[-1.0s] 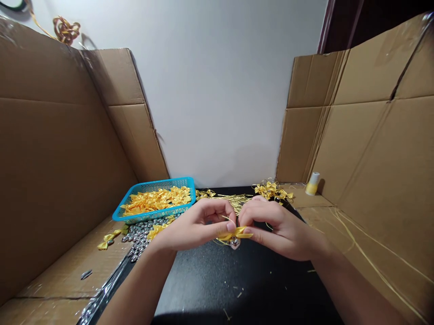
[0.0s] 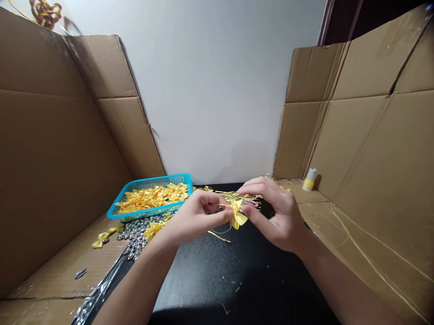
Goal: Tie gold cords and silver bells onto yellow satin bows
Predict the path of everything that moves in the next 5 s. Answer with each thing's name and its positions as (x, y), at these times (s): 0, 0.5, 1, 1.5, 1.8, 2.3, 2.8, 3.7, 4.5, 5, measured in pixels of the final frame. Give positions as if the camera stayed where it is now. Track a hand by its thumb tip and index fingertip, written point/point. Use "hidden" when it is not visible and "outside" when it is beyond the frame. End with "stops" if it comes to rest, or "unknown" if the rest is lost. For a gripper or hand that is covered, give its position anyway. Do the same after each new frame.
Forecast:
yellow satin bow with silver bell and cord: (237, 213) (232, 202) (233, 205) (235, 210) (242, 213) (239, 227) (229, 235) (236, 220) (244, 223) (240, 220)
left hand: (237, 216)/(229, 221) (237, 210)/(231, 220) (238, 212)/(221, 226) (237, 214)/(229, 225) (229, 207)/(218, 227) (226, 198)/(221, 217) (217, 184)/(218, 198) (229, 209)/(229, 213) (234, 220)/(231, 227) (232, 215)/(230, 223)
right hand: (240, 212)/(238, 203) (242, 207)/(237, 212) (245, 210)/(237, 217) (241, 209)/(238, 210) (245, 208)/(236, 215) (240, 224)/(243, 235) (226, 228)/(232, 235) (232, 206)/(232, 215) (236, 203)/(239, 204) (246, 215)/(243, 219)

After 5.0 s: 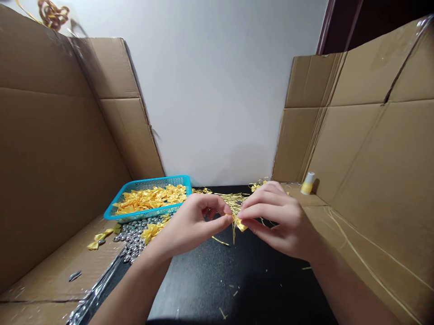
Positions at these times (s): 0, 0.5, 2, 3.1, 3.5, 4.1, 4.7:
left hand: (232, 217)/(230, 226) (230, 220)/(231, 227) (229, 214)/(226, 216) (227, 214)/(225, 220) (230, 213)/(225, 224) (238, 217)/(233, 227) (231, 211)/(229, 218)
right hand: (246, 218)/(243, 222) (239, 225)/(237, 231) (235, 214)/(236, 218) (236, 214)/(231, 219) (243, 219)/(229, 221) (249, 220)/(236, 222) (244, 219)/(243, 222)

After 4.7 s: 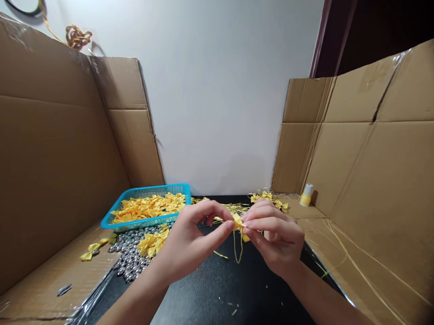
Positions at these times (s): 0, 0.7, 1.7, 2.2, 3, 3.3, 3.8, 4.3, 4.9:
yellow satin bow with silver bell and cord: (239, 225) (246, 251) (244, 255) (242, 243) (222, 242) (224, 238) (227, 211) (232, 221) (232, 227)
left hand: (233, 221)/(231, 228) (235, 237)/(235, 244) (236, 234)/(234, 241) (233, 229)/(229, 236) (219, 232)/(216, 234) (218, 233)/(216, 231) (220, 210)/(219, 211) (226, 212)/(225, 206) (228, 214)/(228, 209)
right hand: (246, 229)/(245, 232) (247, 228)/(236, 227) (241, 233)/(245, 237) (245, 214)/(248, 218) (261, 196)/(264, 192) (286, 181)/(291, 177) (262, 209)/(263, 205) (240, 223)/(234, 216) (237, 231)/(234, 226)

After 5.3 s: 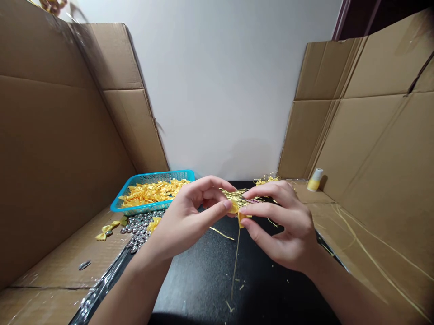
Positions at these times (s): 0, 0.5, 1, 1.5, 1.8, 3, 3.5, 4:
yellow satin bow with silver bell and cord: (238, 212) (238, 207) (229, 191) (235, 221) (237, 246) (226, 271) (228, 242) (229, 240)
left hand: (235, 202)/(236, 195) (234, 198)/(235, 194) (221, 182)/(222, 183) (230, 217)/(232, 219) (223, 247)/(231, 253) (203, 272)/(215, 284) (221, 242)/(218, 253) (232, 242)/(219, 243)
right hand: (246, 216)/(242, 218) (245, 212)/(241, 208) (237, 203)/(235, 213) (271, 185)/(274, 192) (262, 185)/(266, 191) unknown

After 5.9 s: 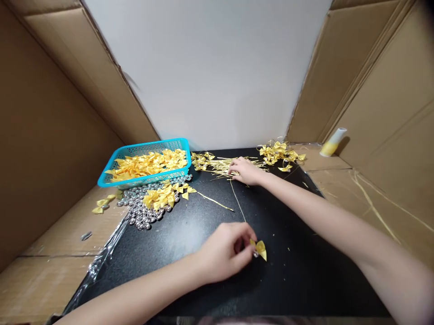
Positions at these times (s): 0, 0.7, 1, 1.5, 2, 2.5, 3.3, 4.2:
short flat gold cord: (215, 201) (231, 213) (225, 212) (227, 210) (230, 204) (237, 244) (238, 246) (243, 263)
left hand: (248, 244)/(253, 241) (229, 229)/(231, 212) (213, 214)/(213, 216) (218, 213)/(212, 216) (217, 208)/(217, 212) (218, 243)/(223, 239) (237, 248)/(232, 255) (235, 253)/(236, 253)
right hand: (232, 178)/(229, 177) (238, 215)/(239, 212) (242, 207)/(239, 212) (241, 204)/(239, 204) (240, 205)/(238, 204) (258, 245)/(253, 263) (244, 243)/(238, 246) (258, 245)/(252, 232)

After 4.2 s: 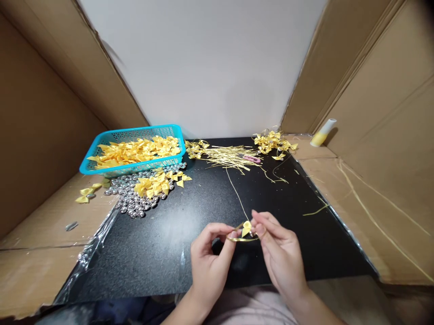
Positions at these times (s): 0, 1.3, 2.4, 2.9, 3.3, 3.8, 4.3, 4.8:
short flat gold cord: (243, 239) (248, 253) (259, 242) (260, 239) (247, 237) (243, 257) stops
left hand: (233, 234)/(234, 234) (238, 239)/(232, 265) (243, 243)/(248, 240) (246, 248)/(252, 252) (236, 234)/(238, 233) (235, 234)/(234, 233) (239, 237)/(236, 237) (239, 235)/(237, 238)
right hand: (255, 225)/(250, 214) (259, 257)/(264, 278) (278, 241)/(282, 264) (277, 240)/(278, 262) (258, 249)/(257, 253) (255, 246)/(247, 242) (258, 242)/(252, 228) (253, 240)/(258, 247)

